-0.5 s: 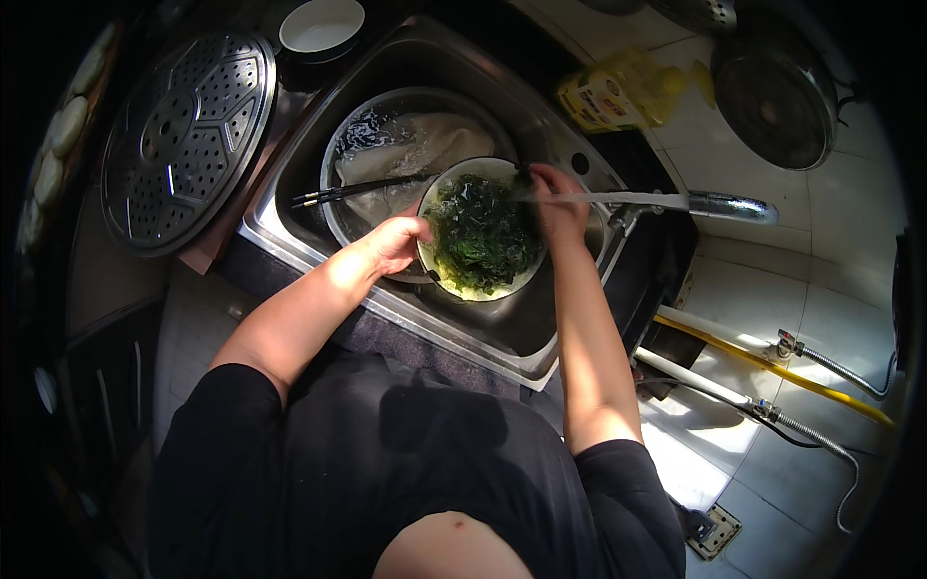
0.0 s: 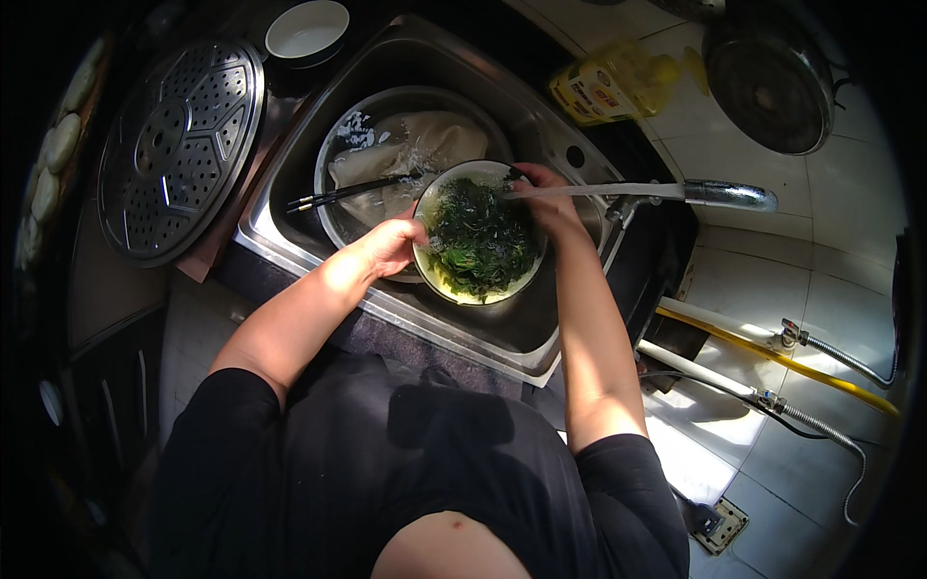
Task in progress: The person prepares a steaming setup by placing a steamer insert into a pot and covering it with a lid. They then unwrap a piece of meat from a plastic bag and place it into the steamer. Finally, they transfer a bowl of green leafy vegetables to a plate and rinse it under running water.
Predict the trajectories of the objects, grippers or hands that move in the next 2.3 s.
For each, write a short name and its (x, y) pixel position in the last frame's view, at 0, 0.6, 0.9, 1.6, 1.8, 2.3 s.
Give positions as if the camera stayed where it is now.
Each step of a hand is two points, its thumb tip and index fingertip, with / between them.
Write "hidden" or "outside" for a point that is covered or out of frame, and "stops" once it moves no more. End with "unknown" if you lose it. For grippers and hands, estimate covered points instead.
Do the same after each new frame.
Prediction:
bunch of green leafy vegetables: (479, 236) (469, 241) (463, 236) (495, 221) (497, 223) (466, 232)
right hand: (510, 184)/(513, 168) (482, 252)/(491, 208) (473, 267)/(482, 207) (540, 253)/(529, 219) (541, 243)/(532, 219) (491, 264)/(470, 233)

